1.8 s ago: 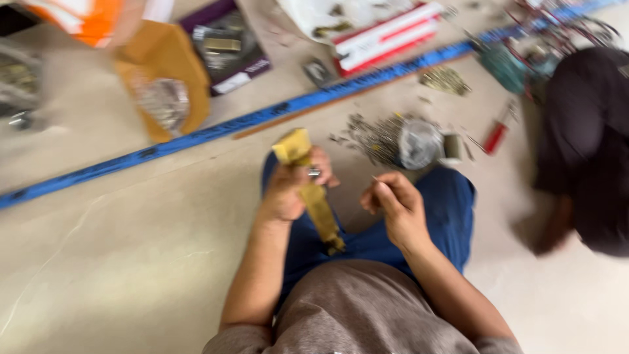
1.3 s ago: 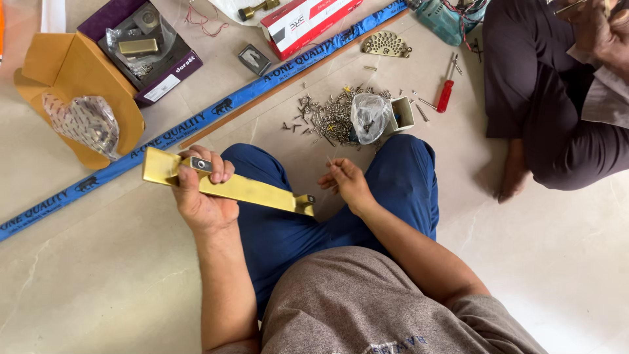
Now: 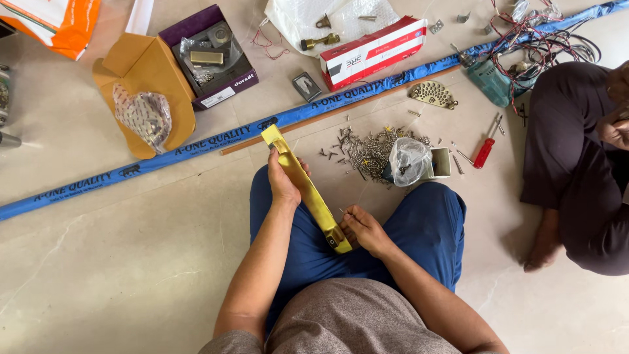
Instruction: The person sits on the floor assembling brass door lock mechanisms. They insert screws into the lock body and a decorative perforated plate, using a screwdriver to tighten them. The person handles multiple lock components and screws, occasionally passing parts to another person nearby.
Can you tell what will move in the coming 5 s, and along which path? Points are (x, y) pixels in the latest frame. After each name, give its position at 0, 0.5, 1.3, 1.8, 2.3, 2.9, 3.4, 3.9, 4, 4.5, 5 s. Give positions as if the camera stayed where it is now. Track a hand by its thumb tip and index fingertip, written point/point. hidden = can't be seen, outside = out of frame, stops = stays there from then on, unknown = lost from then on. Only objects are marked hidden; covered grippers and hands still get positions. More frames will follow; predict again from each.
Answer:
small silver screw: (344, 210) (350, 205) (355, 205) (360, 202) (364, 201) hidden hidden hidden hidden (483, 213) hidden
left hand: (272, 150)/(292, 155) (273, 150)/(296, 157) (270, 151)/(298, 156) (272, 146)/(300, 154) (273, 146)/(300, 154) (275, 148)/(302, 154) (270, 153)/(296, 158) (275, 150)/(300, 155) (278, 147)/(304, 155) (277, 136)/(295, 147) (289, 144)/(304, 156)
right hand: (346, 216)/(344, 220) (355, 211)/(349, 208) (357, 212)/(351, 208) (355, 206)/(353, 207) (359, 202)/(349, 200) (353, 206)/(349, 208) (384, 178)/(379, 178) (364, 192)/(364, 191) (379, 186)/(380, 188) (471, 203)/(470, 205) (437, 211)/(445, 209)

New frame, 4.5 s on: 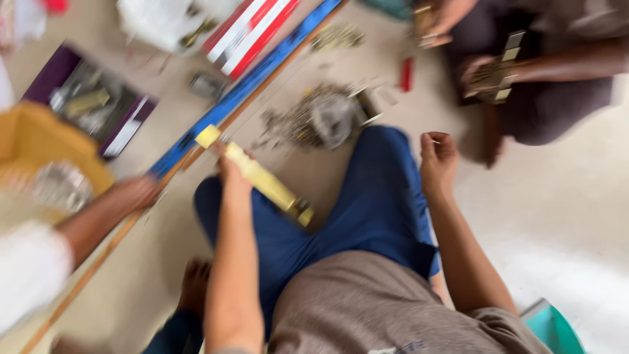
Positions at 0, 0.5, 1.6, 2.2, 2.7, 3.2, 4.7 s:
long brass door handle: (258, 176) (267, 176) (272, 191) (266, 185) stops
perforated brass plate with long screws: (493, 81) (493, 81) (499, 70) (465, 153) (345, 215) (253, 186) outside
perforated semicircular brass plate: (336, 37) (336, 37) (336, 37) (336, 37) (336, 37) (336, 37) (328, 246)
left hand: (211, 145)/(235, 146) (230, 144)/(252, 149) (238, 149)/(235, 172) (253, 126)/(230, 128) (360, 202)/(313, 157) (250, 163)/(243, 154) (271, 265)/(259, 258)
right hand: (421, 136)/(421, 139) (391, 158)/(399, 152) (444, 92)/(462, 81) (447, 109)/(442, 114) (342, 157)/(333, 173) (375, 54)/(384, 51) (322, 253)/(313, 230)

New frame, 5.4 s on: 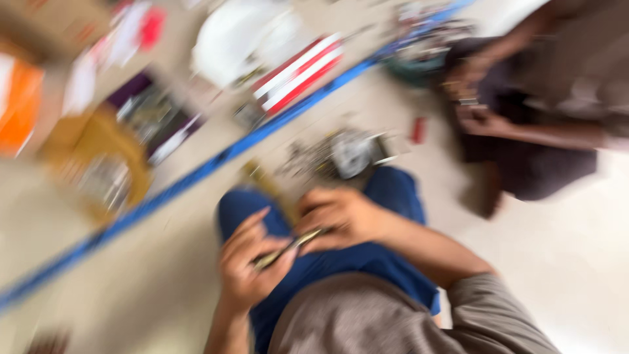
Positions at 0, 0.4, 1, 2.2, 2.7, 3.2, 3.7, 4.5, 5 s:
perforated brass plate with long screws: (263, 262) (255, 248) hidden hidden (277, 239) (259, 241) (254, 237) (260, 238) (259, 236)
perforated semicircular brass plate: (313, 235) (316, 230) (313, 239) (309, 239) (319, 221) (313, 222) (308, 221) (301, 211) (300, 210)
left hand: (290, 247)/(284, 243) (276, 241)/(272, 235) (273, 235)/(267, 229) unknown
right hand: (306, 254)/(299, 233) (314, 249)/(307, 228) (311, 260)/(305, 241) (310, 259)/(299, 239) (317, 240)/(310, 223) (306, 228)/(298, 207) (307, 223)/(307, 203) stops

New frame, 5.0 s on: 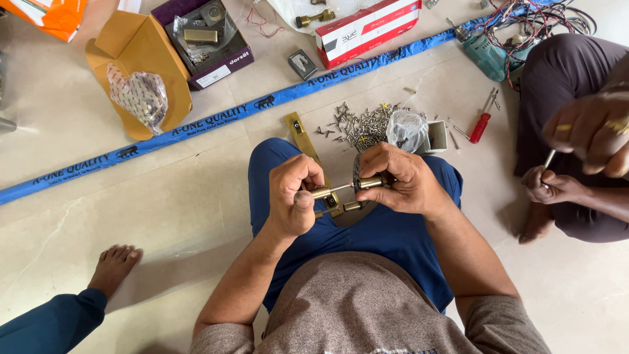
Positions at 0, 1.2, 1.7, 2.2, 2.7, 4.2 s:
perforated brass plate with long screws: (314, 202) (332, 192) (331, 190) (321, 185) (314, 183) (324, 199)
perforated semicircular brass plate: (358, 184) (362, 194) (365, 204) (369, 200) (375, 200) (364, 186)
left hand: (307, 200)/(315, 187) (358, 201)/(349, 164) (350, 207)/(337, 171) (343, 205)/(329, 168) (325, 192)/(316, 165) (351, 176)/(351, 162)
right hand: (359, 202)/(367, 179) (379, 213)/(392, 170) (371, 242)/(394, 230) (351, 248)/(373, 223) (381, 220)/(384, 226) (397, 177)/(393, 164)

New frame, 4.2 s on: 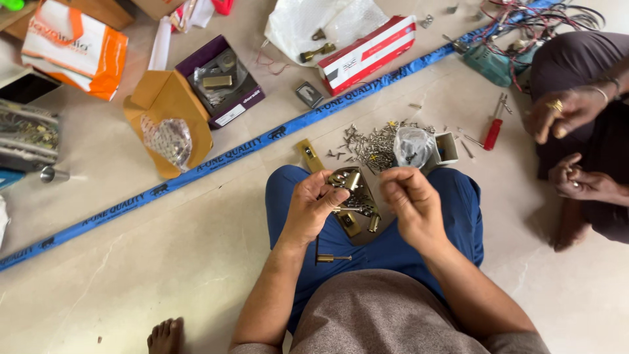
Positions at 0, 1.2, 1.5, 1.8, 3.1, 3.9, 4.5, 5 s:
perforated brass plate with long screws: (324, 216) (314, 235) (299, 246) (300, 246) (316, 248) (322, 266) (326, 261) (326, 261)
perforated semicircular brass plate: (361, 200) (340, 207) (314, 224) (307, 224) (346, 230) (352, 244) (354, 249) (368, 251)
left hand: (346, 192)/(346, 179) (327, 194)/(329, 196) (293, 213)/(303, 208) (280, 211)/(306, 209) (331, 209)/(337, 212) (346, 222)/(347, 226) (337, 220)/(349, 218) (322, 216)/(346, 212)
right hand: (390, 187)/(384, 176) (344, 223)/(340, 223) (337, 199)/(324, 203) (293, 167)/(290, 163) (365, 185)/(358, 181) (352, 223)/(340, 211) (345, 237)/(338, 220) (348, 236)/(342, 234)

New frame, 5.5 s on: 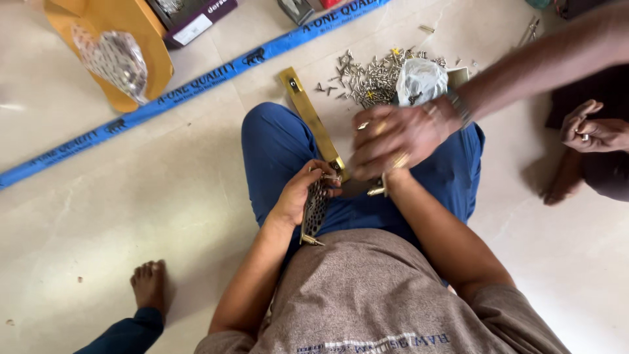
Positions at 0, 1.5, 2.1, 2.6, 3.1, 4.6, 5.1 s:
perforated brass plate with long screws: (314, 208) (310, 161) (310, 164) (318, 166) (319, 167) (319, 176) (322, 176)
perforated semicircular brass plate: (381, 185) (460, 189) (377, 177) (385, 174) (397, 161) hidden hidden
left hand: (316, 165)/(328, 165) (323, 121)/(316, 122) (317, 118)/(314, 126) (310, 110)/(316, 126) (314, 110)/(319, 128) (334, 123)/(327, 142) (338, 125)/(329, 142)
right hand: (361, 135)/(353, 120) (491, 139)/(470, 145) (378, 133)/(373, 143) (395, 126)/(383, 141) (446, 115)/(414, 119) (351, 149)/(351, 135) (345, 148)/(346, 139)

